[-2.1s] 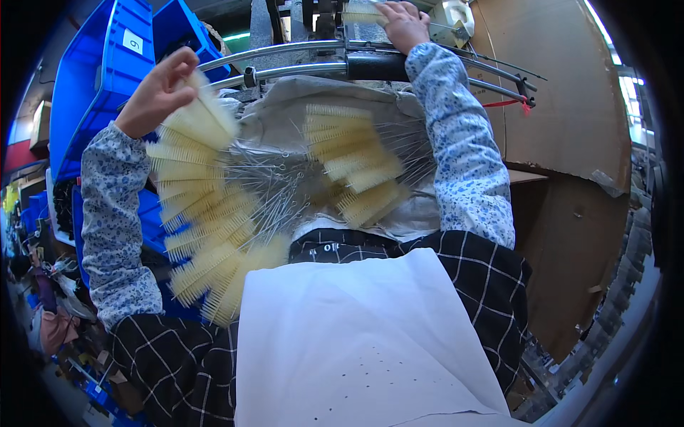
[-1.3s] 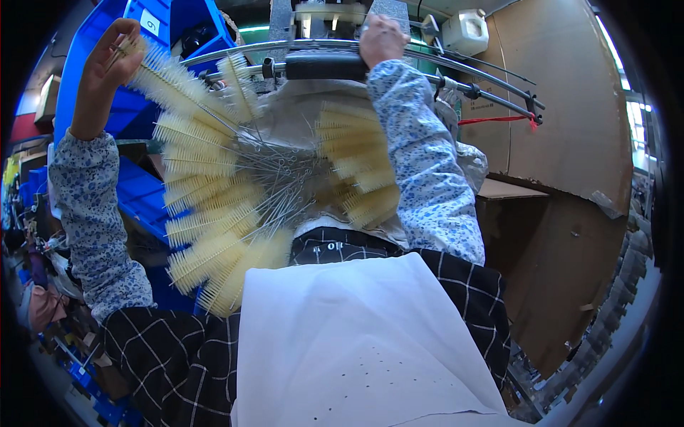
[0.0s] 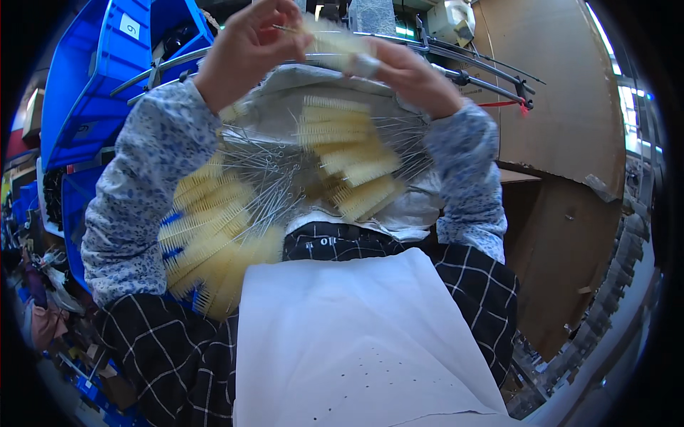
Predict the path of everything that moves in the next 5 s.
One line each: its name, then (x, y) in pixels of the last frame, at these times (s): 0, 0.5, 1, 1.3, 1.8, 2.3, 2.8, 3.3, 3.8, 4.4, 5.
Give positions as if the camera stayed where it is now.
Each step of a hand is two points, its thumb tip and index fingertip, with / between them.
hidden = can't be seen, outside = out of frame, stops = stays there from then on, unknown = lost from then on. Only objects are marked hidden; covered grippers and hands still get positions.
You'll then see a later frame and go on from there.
sliding machine carriage with black grip: (384, 62) (384, 62) (384, 62) (384, 62) (383, 65) (310, 63) (361, 63) (380, 64) stops
yellow bottle brush: (340, 46) (373, 16) (367, 17) (368, 16) (377, 14) (313, 9) (360, 13) (396, 25) (352, 160) stops
yellow bottle brush: (218, 94) (220, 99) (171, 81) (174, 89) (166, 84) (165, 69) (147, 81) (202, 64) (341, 27) (369, 18) (380, 15)
yellow bottle brush: hidden hidden hidden hidden hidden hidden hidden hidden (183, 153) (172, 143) (171, 111)
left hand: (300, 43)/(303, 19) (213, 81)/(213, 70) (134, 70)/(140, 52) (134, 72)/(139, 56) (123, 70)/(127, 55) (118, 57)/(118, 46) (98, 72)/(102, 55) (146, 34)/(149, 19) (203, 103)/(207, 55) (135, 145)/(140, 126) (122, 116)/(129, 90)
right hand: (359, 67)/(341, 58) (390, 24)/(385, 13) (383, 25)/(380, 16) (380, 25)/(379, 13) (413, 33)/(419, 19) (352, 23)/(356, 13) (399, 30)/(398, 19) (449, 43)/(441, 39) (363, 46)/(356, 29) (387, 26)/(379, 13) (414, 31)/(423, 16)

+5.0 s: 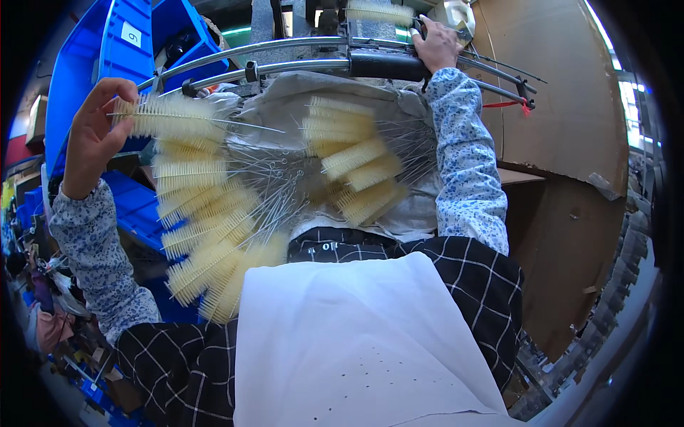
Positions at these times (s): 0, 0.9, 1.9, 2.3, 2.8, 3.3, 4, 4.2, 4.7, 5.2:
sliding machine carriage with black grip: (387, 65) (301, 65) (363, 64) (386, 65) (386, 65) (391, 64) (324, 62) (303, 63) (391, 66) (391, 66)
yellow bottle brush: (381, 14) (303, 8) (346, 152) stops
yellow bottle brush: (174, 117) (171, 105) (322, 69) (374, 17) (373, 16) (382, 12) (321, 6) (307, 5) (384, 12) (360, 101)
yellow bottle brush: (190, 174) (190, 174) (190, 174) (190, 174) (195, 167) (142, 130) (135, 123) (147, 104) (133, 123) (278, 98)
left hand: (125, 124)/(131, 98) (120, 109)/(128, 79) (283, 69)/(282, 49) (173, 193)/(173, 151) (164, 179)/(169, 155) (101, 147)/(100, 110) (95, 137)/(97, 98) (104, 120)/(109, 79) (91, 146)/(90, 110) (231, 95)/(241, 63)
right hand: (415, 30)/(423, 15) (343, 23)/(345, 14) (366, 89)/(344, 78) (400, 29)/(392, 16) (394, 25)/(387, 14) (424, 24)/(429, 12) (366, 22)/(367, 12) (353, 18)/(350, 12) (422, 21)/(423, 16) (432, 76)/(419, 67)

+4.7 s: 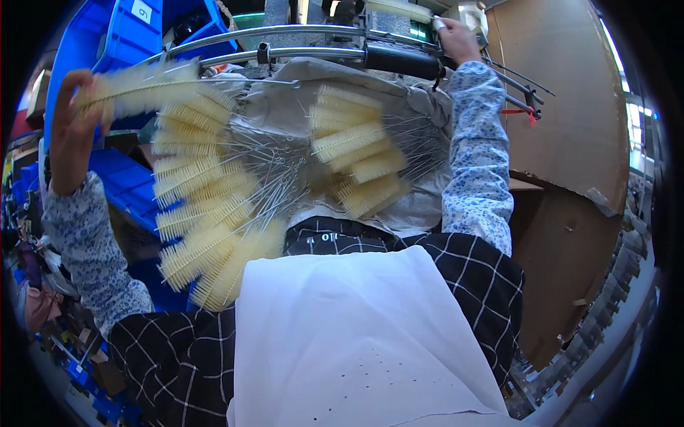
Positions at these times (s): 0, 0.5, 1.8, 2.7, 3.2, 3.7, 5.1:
sliding machine carriage with black grip: (403, 60) (403, 60) (403, 60) (398, 61) (326, 52) (384, 60) (404, 61)
yellow bottle brush: (400, 9) (367, 92) (354, 112) stops
yellow bottle brush: (141, 90) (290, 77) (388, 12) (397, 9) outside (383, 6) (372, 161)
yellow bottle brush: hidden hidden (164, 123) (155, 115) (156, 113) (143, 109) (399, 13)
left hand: (96, 111)/(99, 75) (242, 71)/(256, 41) (125, 134)/(130, 104) (112, 128)/(118, 94) (113, 124)/(119, 91) (87, 128)/(90, 96) (186, 199)/(186, 164)
right hand: (436, 21)/(437, 17) (442, 74)/(429, 64) (409, 24)/(407, 15) (429, 30)/(437, 18) (371, 17)/(374, 6) (421, 28)/(422, 17) (412, 24)/(412, 15)

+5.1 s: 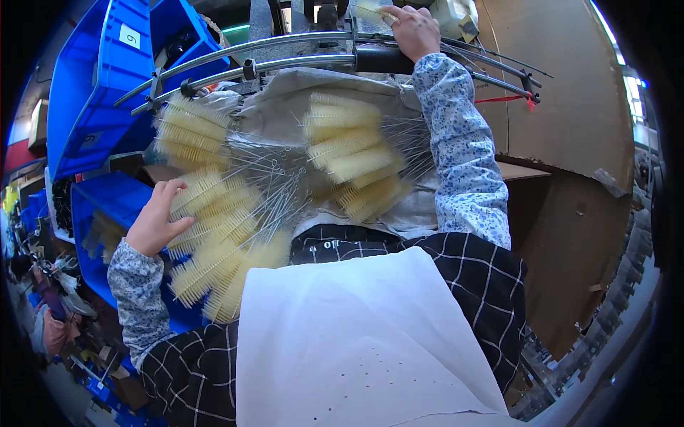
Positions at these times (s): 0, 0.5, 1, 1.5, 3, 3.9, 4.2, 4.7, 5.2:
sliding machine carriage with black grip: (386, 59) (386, 59) (388, 59) (313, 60) (387, 60) (387, 60) (387, 60) (387, 61) (320, 63)
yellow bottle brush: (374, 11) (371, 5) (379, 8) (310, 5) (345, 155) stops
yellow bottle brush: (197, 192) (192, 170) (144, 165) (132, 163) (297, 86) (369, 13) (367, 8) (380, 9) (319, 7)
yellow bottle brush: hidden hidden hidden hidden hidden (153, 175) (149, 170) (143, 161) (126, 167)
left hand: (187, 219)/(182, 186) (159, 183)/(156, 161) (95, 191)/(88, 158) (92, 184)/(82, 152) (238, 150)/(237, 107) (119, 189)/(115, 163) (114, 189)/(107, 162) (100, 185)/(92, 158) (85, 193)/(75, 158)
right hand: (389, 19)/(387, 11) (381, 10)/(375, 3) (415, 24)/(419, 12) (351, 16)/(353, 7) (343, 82)/(329, 68) (384, 21)/(382, 8) (379, 13)/(375, 8) (416, 25)/(423, 11) (360, 22)/(363, 11)

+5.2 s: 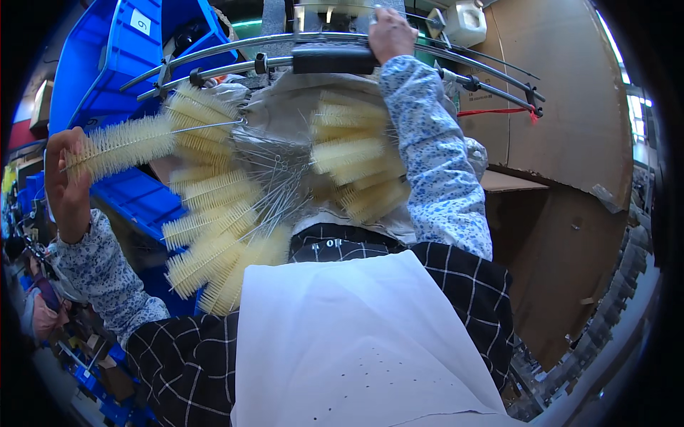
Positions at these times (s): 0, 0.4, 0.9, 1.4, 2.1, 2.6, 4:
sliding machine carriage with black grip: (333, 59) (342, 58) (406, 66) (406, 66) (406, 66) (406, 66) (314, 59)
yellow bottle brush: (335, 4) (341, 0) (405, 13) (452, 20) (360, 125) stops
yellow bottle brush: (126, 145) (133, 116) (199, 80) (269, 86) (391, 18) (388, 14) (319, 4)
left hand: (82, 169)/(76, 131) (79, 145)/(75, 103) (121, 97)/(141, 48) (192, 78)/(219, 37) (224, 127)/(234, 83) (210, 139)/(209, 103) (180, 116)/(189, 96)
right hand: (375, 23)/(378, 12) (383, 22)/(383, 12) (452, 27)/(450, 21) (484, 47)/(476, 36) (411, 32)/(402, 19) (409, 24)/(404, 12) (365, 20)/(367, 9)

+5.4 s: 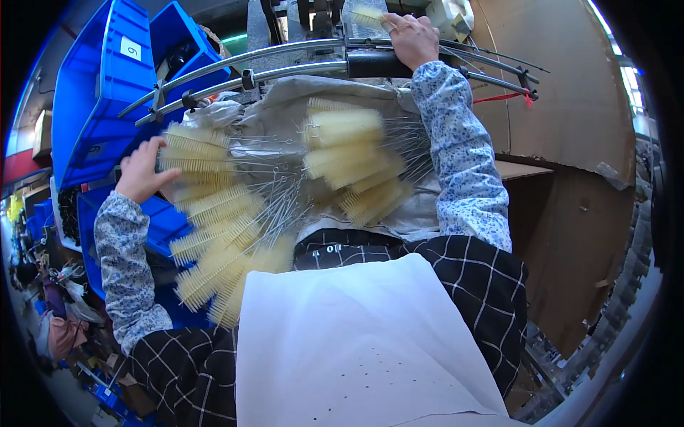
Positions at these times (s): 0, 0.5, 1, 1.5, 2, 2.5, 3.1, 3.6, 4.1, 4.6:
sliding machine carriage with black grip: (381, 64) (381, 64) (385, 64) (314, 68) (356, 65) (381, 73) (381, 73) (381, 73) (381, 73) (366, 71)
yellow bottle brush: (371, 17) (362, 14) (373, 11) (308, 10) (350, 11) (417, 29) (357, 169) hidden hidden hidden
yellow bottle brush: (196, 159) (196, 161) (146, 136) (128, 134) (143, 124) (314, 85) (403, 33) (365, 19) (357, 12) (363, 12)
left hand: (176, 167)/(169, 135) (171, 164)/(173, 150) (107, 149)/(109, 125) (88, 148)/(90, 122) (98, 138)/(100, 112) (250, 79)/(261, 52) (360, 127)/(353, 86) (364, 219)/(388, 166) (305, 224)/(327, 154) (209, 297)/(210, 263)
right hand: (391, 26)/(386, 14) (383, 23)/(375, 11) (410, 24)/(415, 10) (351, 25)/(352, 13) (391, 25)/(391, 13) (445, 42)/(437, 38) (423, 50)/(411, 34) (386, 24)/(381, 17) (378, 17)/(371, 6) (399, 28)/(403, 14)

